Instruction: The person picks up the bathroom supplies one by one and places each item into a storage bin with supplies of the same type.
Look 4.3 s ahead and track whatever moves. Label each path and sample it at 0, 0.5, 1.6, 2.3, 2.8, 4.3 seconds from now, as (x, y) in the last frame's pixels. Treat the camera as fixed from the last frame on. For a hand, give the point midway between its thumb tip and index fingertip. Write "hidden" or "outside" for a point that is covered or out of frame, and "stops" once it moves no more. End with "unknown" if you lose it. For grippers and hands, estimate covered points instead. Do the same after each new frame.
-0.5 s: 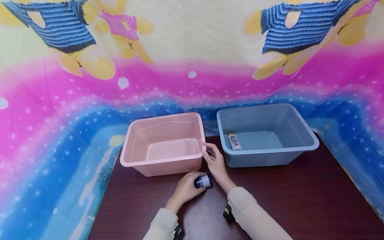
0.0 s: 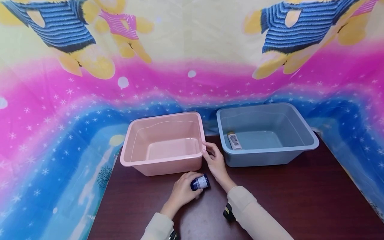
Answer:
dark blue bottle with white label and black cap: (200, 183) (196, 185) (182, 186) (180, 184) (179, 183) (178, 177)
left hand: (205, 183) (201, 185) (188, 185) (186, 183) (185, 183) (183, 177)

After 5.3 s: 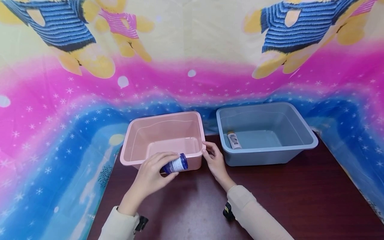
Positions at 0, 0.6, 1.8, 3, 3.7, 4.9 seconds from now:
dark blue bottle with white label and black cap: (175, 165) (174, 158) (173, 146) (171, 141) (172, 139) (174, 139)
left hand: (180, 166) (179, 159) (178, 147) (176, 141) stops

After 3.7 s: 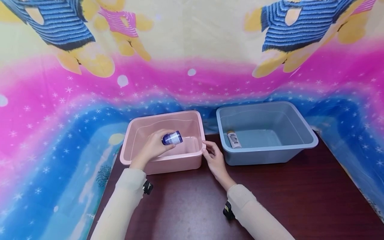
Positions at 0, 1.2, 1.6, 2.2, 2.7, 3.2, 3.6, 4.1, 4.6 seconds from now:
dark blue bottle with white label and black cap: (172, 139) (174, 139) (173, 140) (173, 142) (176, 149) stops

